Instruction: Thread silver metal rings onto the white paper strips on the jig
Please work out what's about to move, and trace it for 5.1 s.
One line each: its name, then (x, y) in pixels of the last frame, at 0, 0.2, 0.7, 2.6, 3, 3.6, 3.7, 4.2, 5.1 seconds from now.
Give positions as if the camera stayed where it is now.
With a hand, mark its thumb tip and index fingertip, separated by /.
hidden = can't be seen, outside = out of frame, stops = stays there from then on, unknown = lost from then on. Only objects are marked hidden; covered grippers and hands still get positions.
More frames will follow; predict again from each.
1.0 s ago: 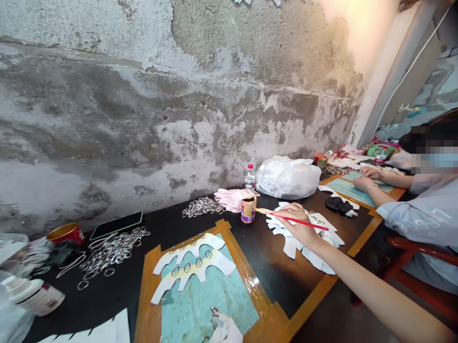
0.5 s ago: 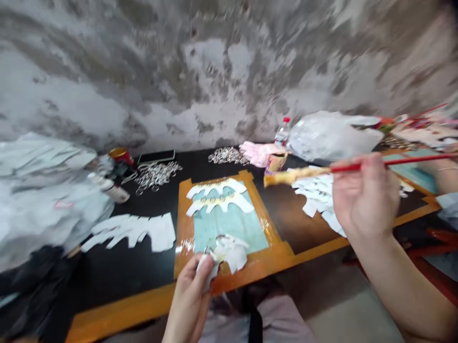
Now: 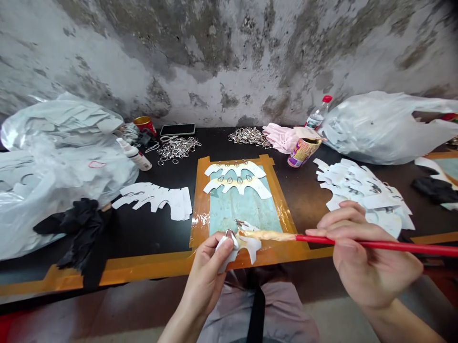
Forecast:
red-handled glue brush: (392, 226) (348, 244) (349, 241) (414, 108) (354, 130) stops
white notched strip with metal rings: (240, 243) (240, 241) (242, 239) hidden (248, 228) stops

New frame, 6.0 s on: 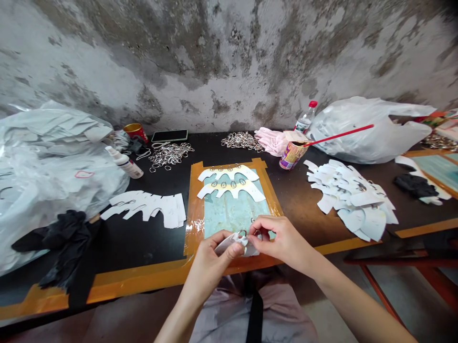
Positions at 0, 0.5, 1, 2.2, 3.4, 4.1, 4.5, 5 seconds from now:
white notched strip with metal rings: (243, 244) (245, 243) (247, 243) (250, 216) (249, 248) (249, 221) (247, 232) (247, 224)
left hand: (244, 241)/(243, 246) (249, 247)/(243, 251) (244, 241)/(241, 244) (249, 231)/(247, 220) (253, 254)/(250, 260) (235, 254)/(227, 235) (246, 233)/(243, 226) (252, 238)/(246, 224)
right hand: (251, 238)/(251, 242) (246, 248)/(241, 235) (245, 236)/(247, 241) (252, 202)/(245, 205) (266, 235)/(255, 216) (251, 219)/(247, 221) (249, 229)/(243, 228) (250, 236)/(245, 235)

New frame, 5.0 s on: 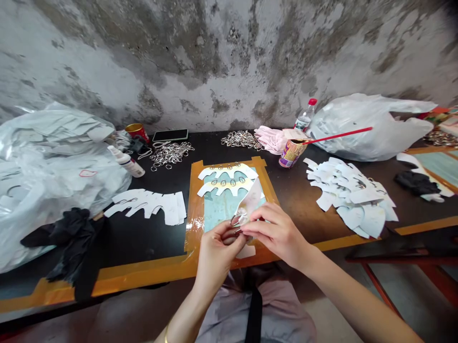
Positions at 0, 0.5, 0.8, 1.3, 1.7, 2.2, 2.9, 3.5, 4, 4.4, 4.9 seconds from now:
white notched strip with metal rings: (245, 220) (248, 220) (246, 220) (255, 234) (254, 231) (251, 234) (252, 235) (237, 216) (238, 221) (243, 235) (241, 237)
left hand: (250, 234)/(244, 220) (258, 240)/(253, 237) (252, 238)/(245, 239) (262, 235)/(250, 244) (262, 242)/(254, 249) (258, 243)/(249, 249) (258, 244)/(252, 250) (238, 220)/(235, 220) (244, 233)/(244, 226) (252, 246)/(252, 250) (248, 246)/(252, 251)
right hand: (247, 232)/(242, 231) (249, 227)/(249, 230) (246, 228)/(249, 230) (282, 216)/(275, 213) (261, 238)/(249, 238) (256, 240)/(254, 242) (253, 235)/(259, 239) (241, 230)/(248, 221) (246, 237)/(242, 235) (256, 252)/(253, 259) (259, 260)/(255, 271)

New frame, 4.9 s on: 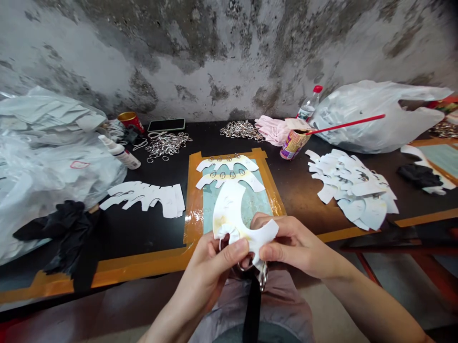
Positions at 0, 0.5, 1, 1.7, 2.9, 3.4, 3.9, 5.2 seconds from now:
white notched strip with metal rings: (242, 231) (243, 224) (240, 228) (246, 227) (251, 227) (251, 226) (252, 222) (255, 234)
left hand: (249, 241)/(254, 245) (251, 233)/(254, 222) (249, 231)/(249, 227) (250, 231)/(252, 239) (245, 229)/(243, 234) (236, 225)/(236, 241) (238, 222)/(238, 236) (227, 211)/(237, 224)
right hand: (261, 255)/(256, 266) (252, 233)/(264, 247) (249, 241)/(267, 254) (254, 233)/(254, 250) (254, 234)/(263, 245) (252, 237)/(259, 243) unknown

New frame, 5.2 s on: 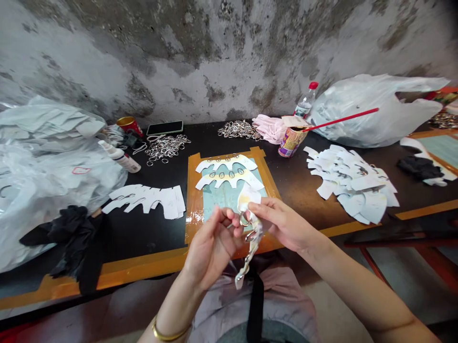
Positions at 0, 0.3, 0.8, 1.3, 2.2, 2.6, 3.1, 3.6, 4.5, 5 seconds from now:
white notched strip with metal rings: (253, 231) (256, 222) (246, 215) (246, 220) (241, 207) (254, 212) (252, 207) (254, 217) (252, 221) (244, 213)
left hand: (225, 209)/(235, 221) (256, 232)/(256, 228) (238, 217)/(236, 211) (242, 225)/(233, 208) (254, 229)/(240, 211) (249, 222)/(246, 217) (253, 221)/(251, 213) (258, 225)/(252, 208) (258, 230)/(252, 222) (249, 217)/(235, 217)
right hand: (247, 207)/(242, 222) (232, 200)/(244, 211) (269, 206)/(263, 198) (271, 256)/(258, 238) (259, 216)/(258, 208) (255, 207)/(256, 205) (255, 218)/(251, 220) (257, 222)/(255, 225) (253, 225)/(259, 222) (252, 220)/(257, 210)

